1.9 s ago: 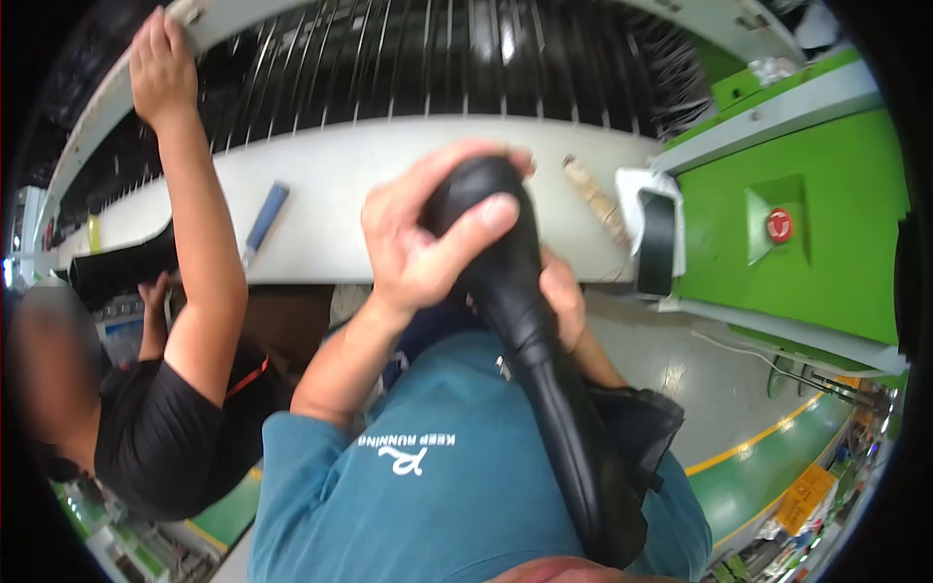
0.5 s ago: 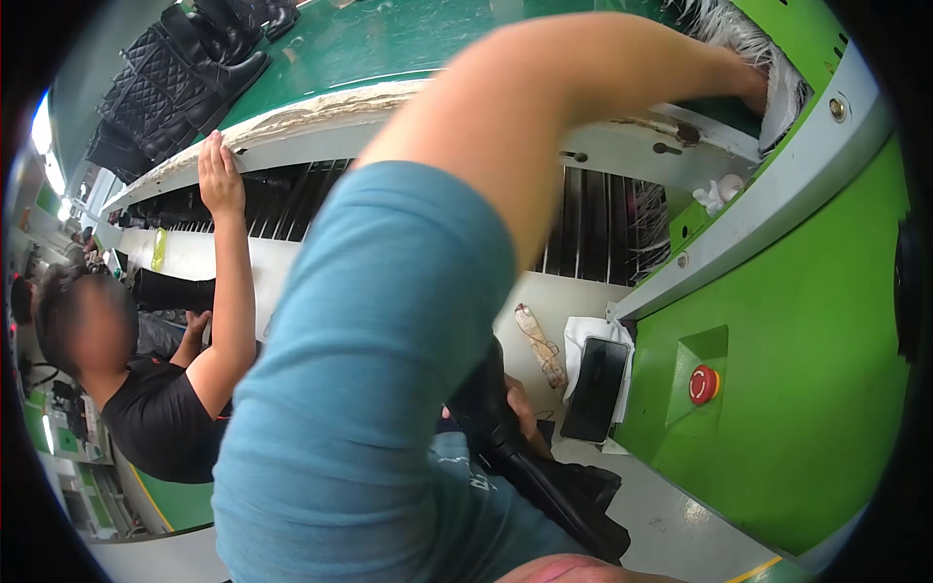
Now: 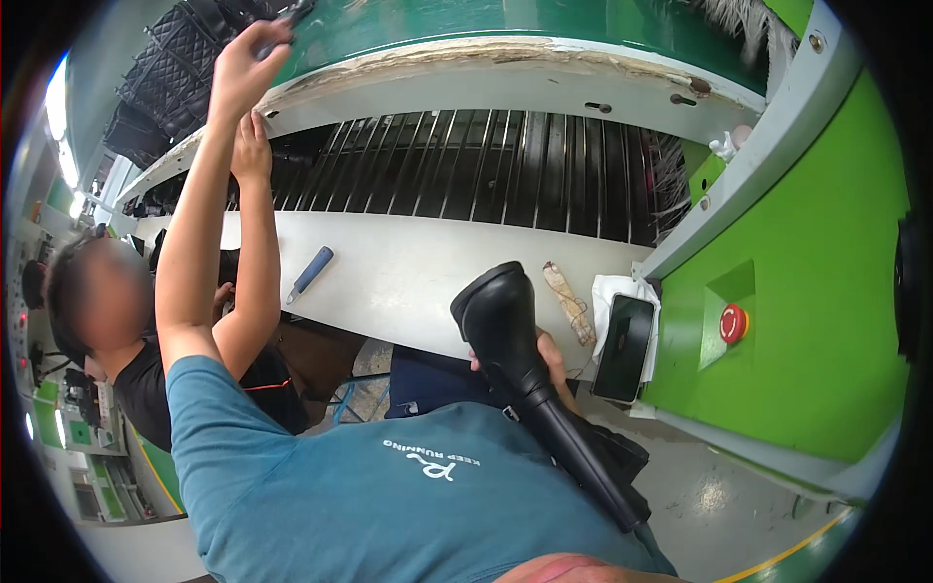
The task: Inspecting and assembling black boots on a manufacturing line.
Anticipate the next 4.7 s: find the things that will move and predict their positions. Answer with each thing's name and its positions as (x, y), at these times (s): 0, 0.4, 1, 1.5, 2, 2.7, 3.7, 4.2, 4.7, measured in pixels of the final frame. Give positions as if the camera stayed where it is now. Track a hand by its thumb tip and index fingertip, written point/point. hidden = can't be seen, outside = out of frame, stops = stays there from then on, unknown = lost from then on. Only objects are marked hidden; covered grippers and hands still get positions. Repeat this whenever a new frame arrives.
tall black boot: (536, 394) (549, 386) (472, 423) (466, 423) (467, 429) (486, 413) (452, 302) (450, 297) (450, 279)
dark pen-like tool: (286, 25) (255, 62) (202, 147) hidden hidden hidden hidden hidden hidden
left hand: (285, 45)/(287, 32) (305, 53)/(305, 30) (460, 325)/(467, 258) (392, 345)/(387, 281) (404, 378)/(409, 312) (407, 367)/(415, 309) (441, 367)/(428, 325) stops
right hand: (548, 335)/(483, 330) (554, 313)/(495, 313) (496, 362)/(476, 323) (484, 369)/(517, 329) (501, 375)/(491, 353) (509, 356)/(498, 320) (460, 371)/(446, 337) (447, 352)/(447, 340) (458, 356)/(453, 329)

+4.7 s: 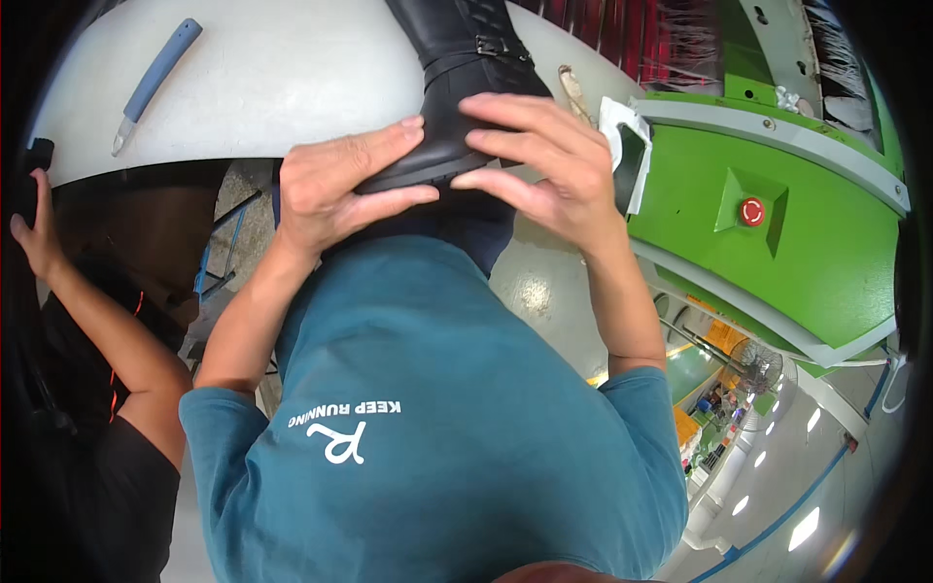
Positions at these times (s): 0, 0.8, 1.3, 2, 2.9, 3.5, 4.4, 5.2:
tall black boot: (469, 58) (483, 79) (491, 73) (517, 63) (565, 79) (579, 65) (481, 98) (373, 99)
left hand: (424, 190)/(417, 129) (451, 163)/(440, 120) (451, 184)/(433, 151) (492, 107)/(560, 8) (537, 140)/(550, 39) (556, 92)/(563, 15) (507, 184)/(491, 48) (428, 247)/(375, 138)
right hand: (471, 180)/(482, 140) (482, 165)/(494, 136) (538, 84)/(532, 62) (737, 155)/(699, 70) (658, 148)/(599, 76) (642, 86)/(611, 57) (457, 141)/(558, 92) (422, 229)/(436, 199)

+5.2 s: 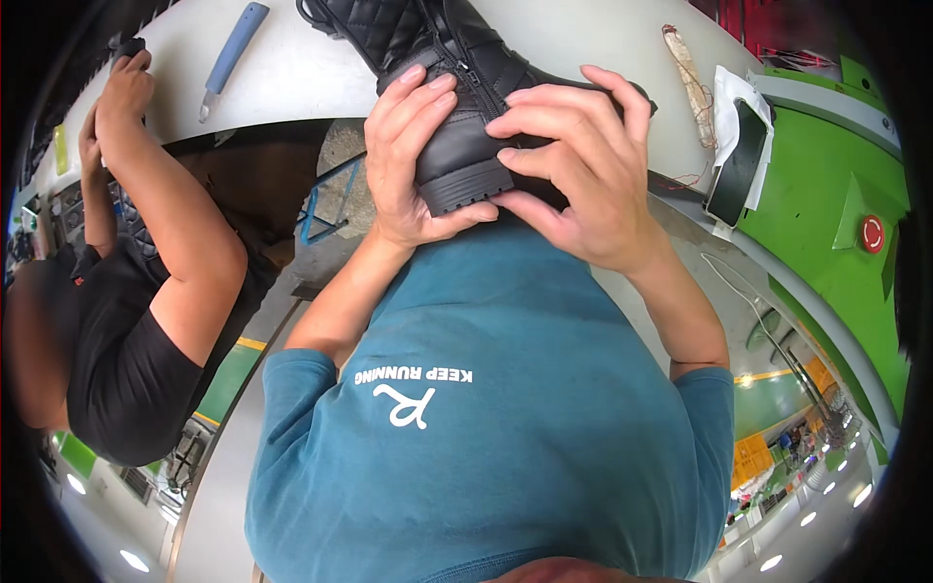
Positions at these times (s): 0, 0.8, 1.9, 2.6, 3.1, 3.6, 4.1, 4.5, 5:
tall black boot: (445, 58) (470, 58) (498, 62) (580, 144) (592, 177) (589, 180) (583, 171) stops
knife with tape-wrapped handle: (691, 85) (691, 85) (691, 85) (706, 81) (660, 145) (625, 145) (640, 162) (691, 157) (709, 135)
left hand: (512, 215)/(449, 98) (492, 166)/(462, 83) (521, 149)/(526, 91) (591, 215)/(615, 140) (593, 223)/(593, 124) (604, 236)/(639, 148) (612, 225)/(623, 139) (604, 230)/(593, 155) (591, 222)/(597, 146)
right hand: (507, 195)/(516, 164) (562, 157)/(571, 113) (565, 168)/(585, 91) (730, 41)/(721, 21) (758, 60)/(719, 54) (714, 32)/(683, 50) (666, 12)/(656, 56) (772, 71)/(739, 76) (598, 226)/(620, 175)

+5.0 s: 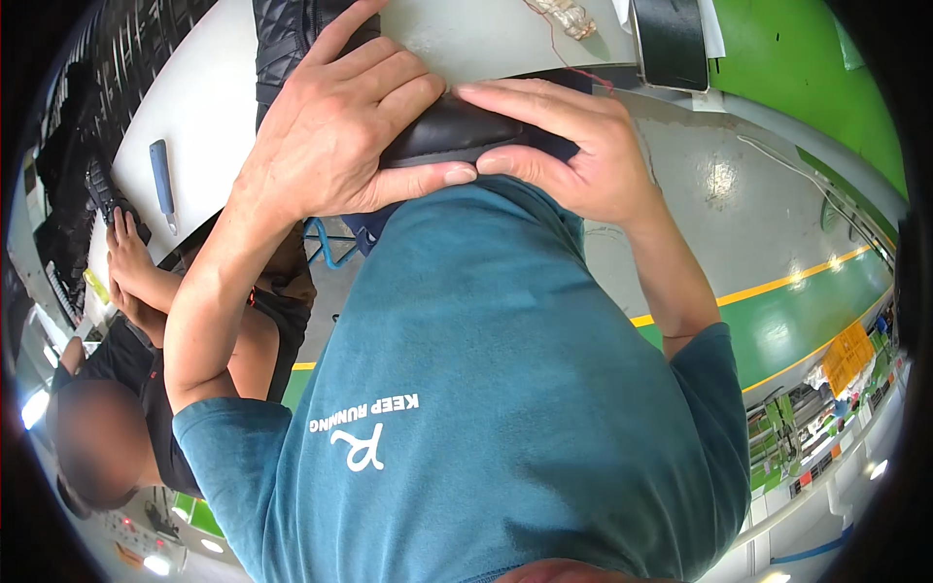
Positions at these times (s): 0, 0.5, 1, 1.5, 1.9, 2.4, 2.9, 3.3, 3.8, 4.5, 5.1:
tall black boot: (423, 124) (361, 99) outside outside (354, 3) (346, 21) outside (129, 75) outside hidden hidden
left hand: (465, 170)/(434, 85) (413, 174)/(380, 61) (97, 218)/(125, 127) (156, 132)/(215, 107) (320, 135)/(259, 87) (333, 129)/(265, 81) (359, 115)/(279, 77) (318, 202)/(196, 93) (395, 31)/(281, 8) unknown
right hand: (480, 169)/(472, 101) (508, 96)/(468, 47) outside outside outside outside outside (227, 108)/(224, 6) (398, 69)/outside (412, 34)/(405, 7) (420, 23)/(412, 6)

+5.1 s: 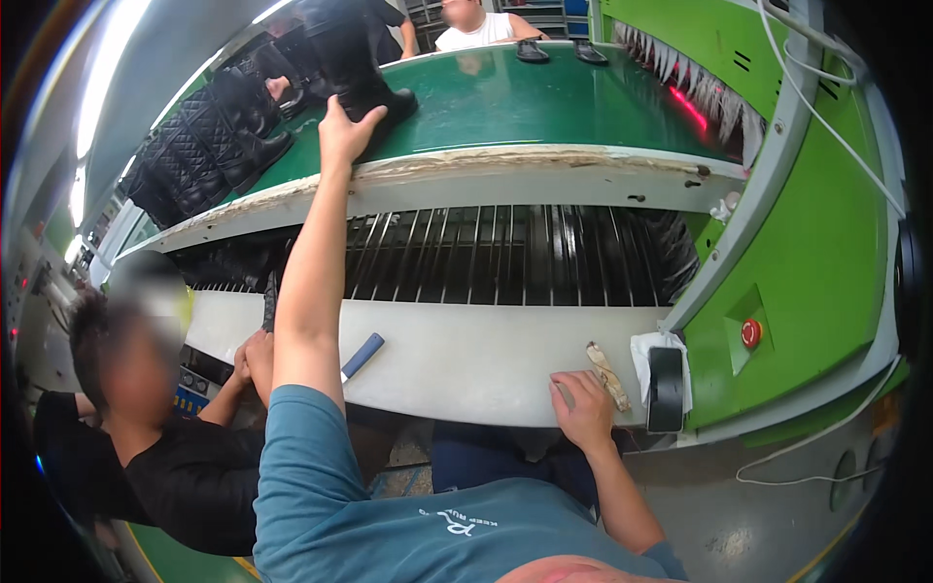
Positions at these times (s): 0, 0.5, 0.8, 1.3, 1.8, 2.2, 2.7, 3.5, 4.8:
tall black boot: (350, 61) (355, 81) stops
left hand: (383, 109)/(345, 98) (330, 110)/(262, 76) (270, 177)/(160, 107) (266, 232)/(189, 160) (264, 290)/(207, 243) (287, 260)/(244, 216) (310, 298)/(270, 255) (452, 126)/(447, 108) (458, 130)/(442, 133)
right hand: (555, 389)/(557, 379) (557, 391)/(559, 382) (558, 390)/(559, 382) (554, 399)/(558, 388) (551, 391)/(554, 374) (555, 402)/(554, 389) (551, 395)/(552, 388) (555, 392)/(556, 382) (508, 292)/(508, 285)

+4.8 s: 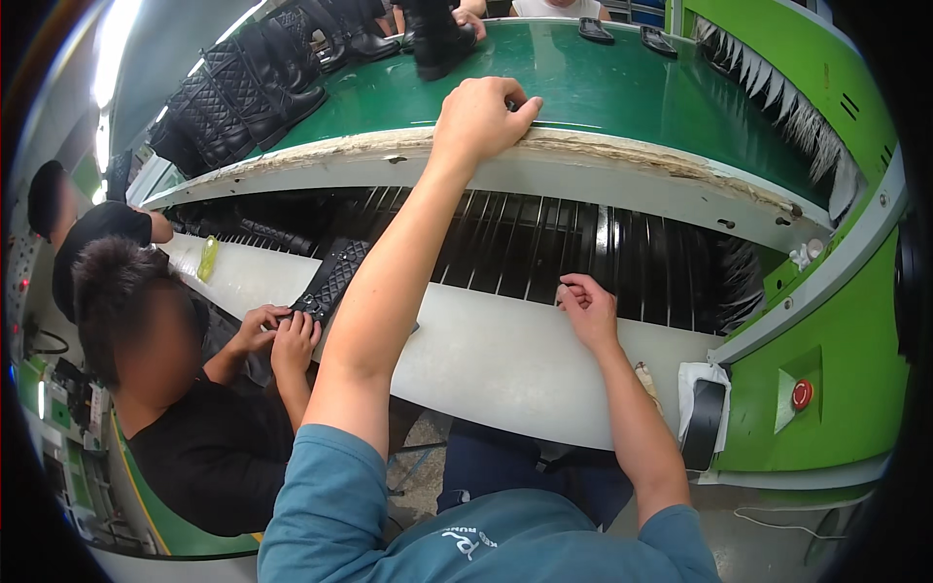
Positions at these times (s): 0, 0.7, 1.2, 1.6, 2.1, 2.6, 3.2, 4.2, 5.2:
left hand: (539, 104)/(517, 104) (534, 102)/(513, 103) (533, 101)/(511, 103) (530, 99)/(509, 103) (528, 99)/(507, 102) (526, 99)/(507, 101) (539, 101)/(515, 104) (665, 396)/(659, 384) (659, 359)/(657, 353)

